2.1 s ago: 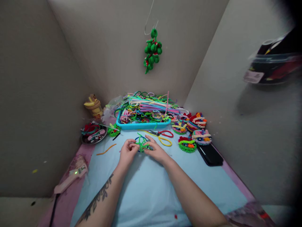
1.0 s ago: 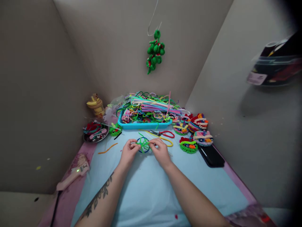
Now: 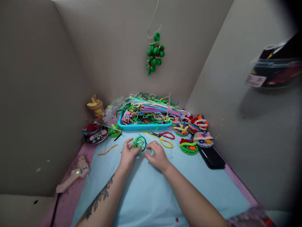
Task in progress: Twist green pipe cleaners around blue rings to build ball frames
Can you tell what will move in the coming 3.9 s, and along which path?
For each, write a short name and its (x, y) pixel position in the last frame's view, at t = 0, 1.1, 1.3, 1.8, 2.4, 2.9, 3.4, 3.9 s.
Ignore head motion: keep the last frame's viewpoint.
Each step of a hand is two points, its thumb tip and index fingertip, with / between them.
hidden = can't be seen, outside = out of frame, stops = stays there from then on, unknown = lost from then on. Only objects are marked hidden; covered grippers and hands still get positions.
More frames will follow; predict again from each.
left hand: (141, 147)/(134, 139) (138, 144)/(136, 141) (141, 145)/(139, 142) (142, 146)/(137, 141) (143, 147)/(137, 143) (140, 145)/(134, 139) stops
right hand: (143, 152)/(145, 149) (140, 155)/(139, 156) (145, 147)/(145, 147) (147, 146)/(145, 146) (147, 146)/(146, 147) (148, 147)/(144, 144) (141, 153)/(139, 155) (143, 151)/(142, 145)

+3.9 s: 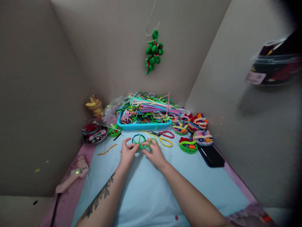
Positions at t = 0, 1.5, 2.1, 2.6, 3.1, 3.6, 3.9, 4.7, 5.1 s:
left hand: (138, 144)/(131, 139) (141, 145)/(138, 141) (142, 147)/(139, 143) (137, 146)/(134, 141) (140, 148)/(139, 143) (142, 149)/(140, 144) (141, 148)/(139, 143) (142, 148)/(140, 144) (140, 145)/(136, 143)
right hand: (143, 150)/(141, 144) (156, 139)/(155, 138) (156, 138)/(156, 139) (159, 137)/(158, 136) (153, 143)/(150, 144) (149, 144)/(149, 143) (147, 148)/(147, 148) (145, 149)/(149, 144) (144, 153)/(143, 151)

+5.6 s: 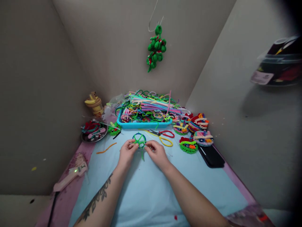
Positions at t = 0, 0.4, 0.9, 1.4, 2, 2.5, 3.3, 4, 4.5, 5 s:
blue ring with green pipe cleaner spokes: (139, 141) (142, 143) (142, 143) (143, 144) (141, 144) (144, 145) (144, 147) (146, 144) (141, 142) (139, 144)
left hand: (139, 144)/(136, 141) (143, 146)/(141, 144) (143, 147)/(141, 146) (144, 148)/(142, 146) (143, 147)/(139, 145) (143, 148)/(141, 144) (144, 148)/(141, 144) (141, 146)/(138, 143) (141, 145)/(136, 141) (140, 144)/(136, 141)
right hand: (146, 147)/(145, 146) (147, 145)/(147, 146) (145, 147)/(143, 148) (146, 147)/(145, 149) (144, 148)/(143, 150) (145, 148)/(144, 144) (147, 145)/(148, 147) (150, 141)/(151, 146) (148, 143)/(147, 141) (142, 151)/(139, 153)

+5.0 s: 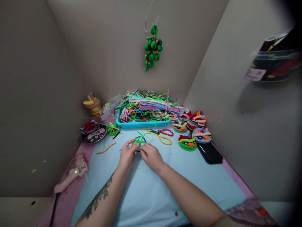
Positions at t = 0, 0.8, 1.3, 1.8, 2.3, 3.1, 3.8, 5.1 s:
blue ring with green pipe cleaner spokes: (138, 143) (141, 145) (144, 148) (142, 145) (141, 142) (142, 142) (141, 143) (144, 148)
left hand: (140, 143)/(135, 141) (142, 146)/(138, 143) (145, 150)/(141, 146) (141, 145)/(136, 142) (141, 144)/(137, 142) (142, 145)/(139, 144) (143, 147)/(142, 146) (145, 150)/(141, 144)
right hand: (142, 150)/(138, 153) (151, 141)/(148, 141) (151, 142)/(147, 143) (144, 149)/(144, 145) (146, 143)/(147, 141) (145, 144)/(145, 145) stops

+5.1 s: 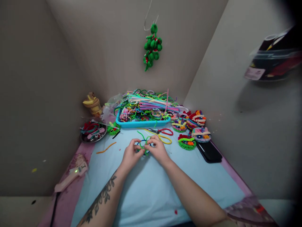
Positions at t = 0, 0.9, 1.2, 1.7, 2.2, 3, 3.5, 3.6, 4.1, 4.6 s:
blue ring with green pipe cleaner spokes: (144, 147) (140, 143) (142, 145) (145, 148) (143, 144) (141, 142) (142, 144) (142, 146) (135, 156) (137, 162)
left hand: (145, 150)/(141, 143) (139, 143)/(133, 141) (142, 147)/(138, 144) (141, 150)/(142, 144) (143, 148)/(140, 140) (142, 147)/(138, 137) (144, 146)/(137, 137) (144, 149)/(138, 139) (138, 162)/(132, 150) (140, 168)/(137, 155)
right hand: (145, 145)/(146, 145) (146, 144)/(145, 141) (145, 146)/(144, 145) (145, 147)/(145, 148) (146, 143)/(147, 145) (145, 144)/(146, 146) (148, 143)/(147, 148) (147, 145)/(146, 150) (149, 152)/(147, 147) (145, 156)/(140, 157)

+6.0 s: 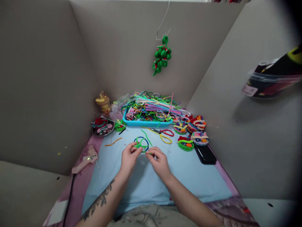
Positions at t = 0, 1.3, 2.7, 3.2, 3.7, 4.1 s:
blue ring with green pipe cleaner spokes: (141, 145) (144, 149) (144, 150) (144, 156) (147, 151) (143, 151)
left hand: (143, 148)/(139, 143) (147, 154)/(147, 151) (144, 153)/(141, 149) (145, 159)/(143, 152) (146, 154)/(141, 147) (147, 155)/(139, 148)

